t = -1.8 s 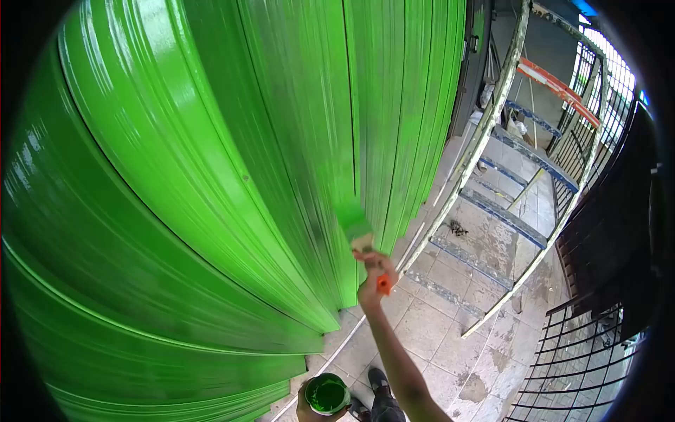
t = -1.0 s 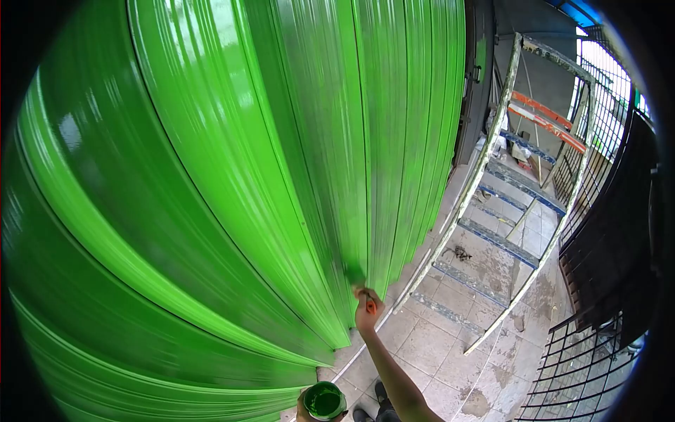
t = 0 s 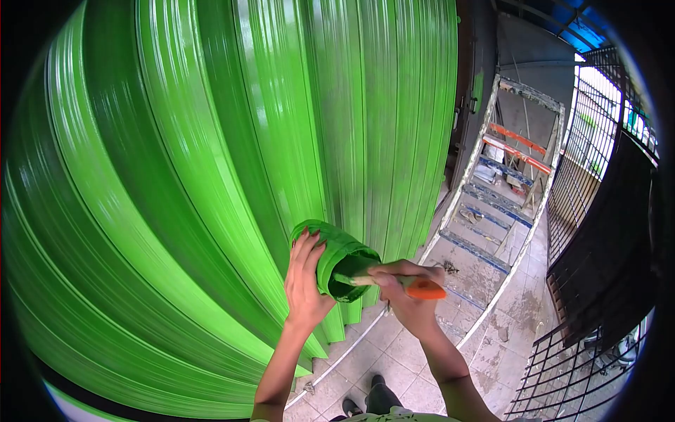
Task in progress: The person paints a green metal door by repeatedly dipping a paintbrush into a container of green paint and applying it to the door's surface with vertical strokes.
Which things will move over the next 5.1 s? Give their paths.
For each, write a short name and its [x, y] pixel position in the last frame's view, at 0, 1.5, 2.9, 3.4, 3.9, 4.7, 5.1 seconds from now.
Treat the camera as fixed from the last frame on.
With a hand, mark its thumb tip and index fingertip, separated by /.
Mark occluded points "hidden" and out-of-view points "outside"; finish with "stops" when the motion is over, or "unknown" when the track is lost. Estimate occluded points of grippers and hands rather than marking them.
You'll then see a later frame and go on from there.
paintbrush with orange-tipped handle: [380, 281] [363, 308] [356, 277] [345, 251] [347, 253] [346, 224] [346, 266]
green paint container: [336, 261] [341, 307] [333, 317] [324, 348] [323, 352] [327, 349] [330, 350]
left hand: [347, 275]/[322, 244] [350, 321]/[325, 293] [346, 324]/[326, 308] [340, 356]/[319, 340] [340, 359]/[315, 343] [344, 359]/[321, 340] [346, 359]/[323, 341]
right hand: [370, 275]/[372, 272] [368, 319]/[363, 302] [355, 288]/[354, 281] [343, 260]/[343, 255] [346, 258]/[344, 255] [344, 230]/[343, 225] [346, 267]/[344, 265]

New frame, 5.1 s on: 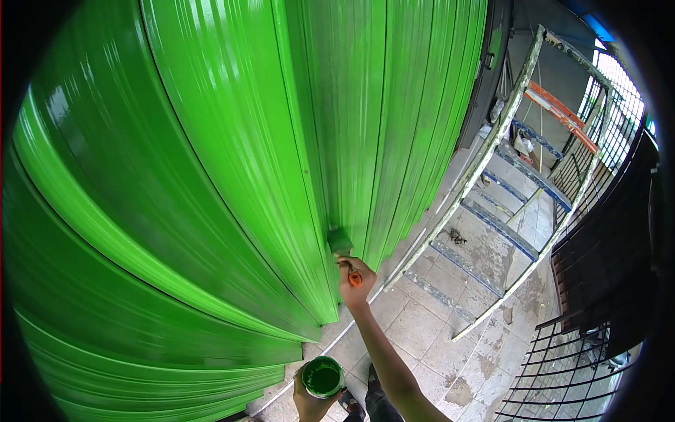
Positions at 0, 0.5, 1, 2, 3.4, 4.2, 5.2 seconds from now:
paintbrush with orange-tipped handle: [345, 256] [345, 226] [346, 188] [354, 252] [373, 231] hidden outside
green paint container: [322, 379] [319, 379] [315, 378] [315, 382] [311, 386] outside [327, 387]
left hand: [344, 390]/[312, 367] [343, 390]/[309, 367] [338, 387]/[305, 366] [338, 394]/[305, 371] [338, 401]/[298, 372] [306, 412]/outside [344, 402]/[265, 354]
right hand: [344, 259]/[342, 255] [342, 241]/[340, 237] [341, 198]/[338, 189] [355, 253]/[352, 249] [375, 236]/[371, 231] unknown

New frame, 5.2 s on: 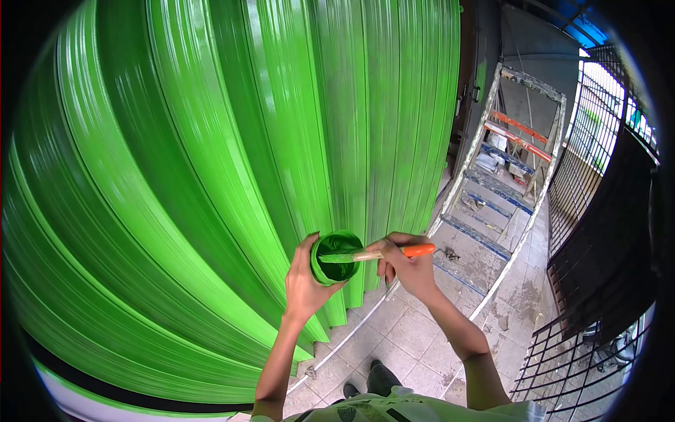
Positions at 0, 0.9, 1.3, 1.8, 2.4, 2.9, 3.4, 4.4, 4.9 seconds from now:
paintbrush with orange-tipped handle: [371, 254] [363, 279] [367, 283] [372, 274] [361, 226] [350, 184] [349, 215] [350, 158] [350, 151]
green paint container: [336, 258] [337, 276] [333, 271] [342, 258] [329, 270] [322, 286] [326, 293] [331, 296] [330, 298]
left hand: [343, 277]/[317, 235] [345, 292]/[321, 262] [342, 286]/[315, 258] [356, 276]/[329, 248] [344, 285]/[321, 259] [337, 300]/[318, 276] [340, 309]/[321, 284] [346, 313]/[326, 287] [347, 314]/[326, 288]
right hand: [379, 243]/[370, 255] [373, 292]/[365, 276] [373, 293]/[370, 285] [383, 286]/[377, 279] [363, 236]/[361, 232] [347, 196]/[346, 191] [347, 218]/[346, 215] [346, 167]/[347, 164] [348, 146]/[346, 146]

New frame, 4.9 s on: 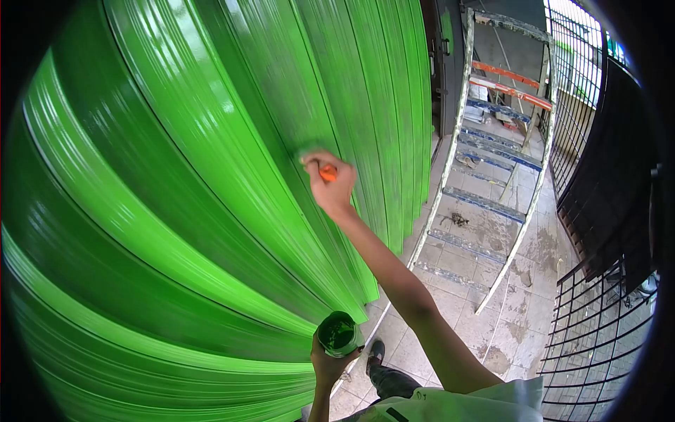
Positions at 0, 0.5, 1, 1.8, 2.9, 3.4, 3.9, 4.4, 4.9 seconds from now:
paintbrush with orange-tipped handle: [315, 162] [326, 191] [324, 186] [352, 207] [387, 364] [380, 363] [406, 291] [417, 278] [399, 283]
green paint container: [339, 335] [337, 338] [340, 341] [340, 344] [311, 325] [326, 332] [359, 295] [381, 278] [366, 279]
left hand: [361, 349]/[332, 325] [360, 351]/[330, 331] [363, 355]/[333, 334] [361, 357]/[332, 337] [318, 332]/[276, 314] [323, 343]/[302, 324] [369, 310]/[329, 284] [389, 292]/[353, 271] [378, 294]/[340, 269]
right hand: [311, 158]/[308, 158] [322, 192]/[321, 195] [321, 194]/[320, 190] [352, 217]/[350, 213] [388, 358]/[383, 358] [367, 363]/[387, 360] [415, 305]/[401, 280] [428, 288]/[421, 285] [413, 281]/[399, 274]

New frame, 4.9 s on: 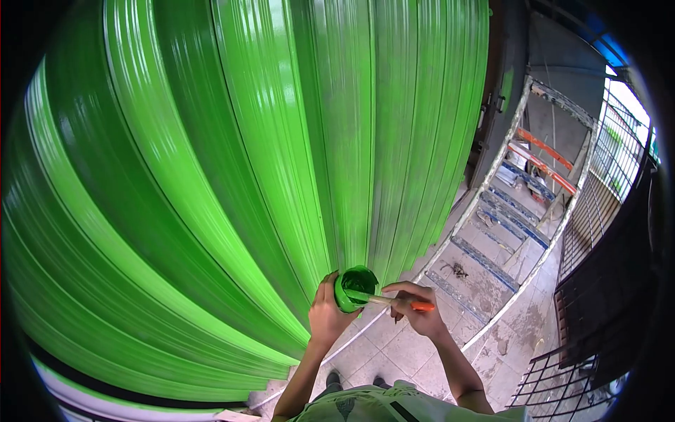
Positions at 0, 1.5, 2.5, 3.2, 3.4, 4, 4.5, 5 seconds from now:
paintbrush with orange-tipped handle: [382, 301] [363, 251] [372, 168] [360, 180] [357, 228] [361, 173] [380, 163] [372, 252]
green paint container: [355, 289] [327, 300] [311, 318] stops
left hand: [361, 306]/[337, 273] [337, 317]/[320, 291] [320, 335]/[307, 308] stops
right hand: [394, 303]/[384, 293] [363, 257]/[360, 255] [369, 180]/[363, 178] [359, 189]/[355, 186] [354, 237]/[352, 234] [364, 187]/[359, 184] [382, 175]/[372, 176] [372, 250]/[369, 253]

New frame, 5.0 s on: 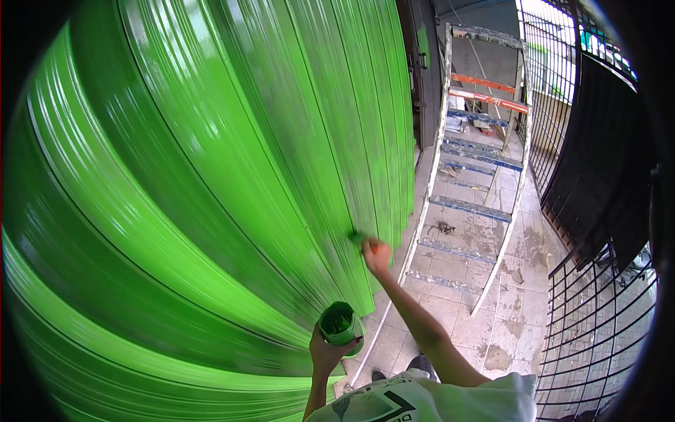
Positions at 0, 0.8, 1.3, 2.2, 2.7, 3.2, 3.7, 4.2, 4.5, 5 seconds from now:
paintbrush with orange-tipped handle: [365, 243] [447, 260] [480, 229] [490, 236] [452, 263] [399, 266] [383, 268] [375, 265] [358, 197] [299, 146]
green paint container: [340, 326] [350, 278] [421, 230] [441, 258] [395, 279] [359, 275] [340, 276] [328, 267] [326, 270] [338, 318]
left hand: [358, 340]/[332, 318] [362, 290]/[325, 259] [407, 258]/[419, 202] [441, 288]/[424, 235] [408, 298]/[368, 269] [372, 293]/[328, 267] [359, 289]/[315, 262] [350, 280]/[314, 257] [348, 287]/[314, 264] [360, 335]/[328, 309]
right hand: [365, 240]/[363, 244] [476, 244]/[454, 258] [473, 217]/[483, 228] [491, 230]/[481, 234] [463, 270]/[445, 264] [408, 273]/[400, 264] [408, 272]/[395, 266] [399, 277]/[389, 275] [374, 210]/[364, 205] [303, 152]/[296, 151]

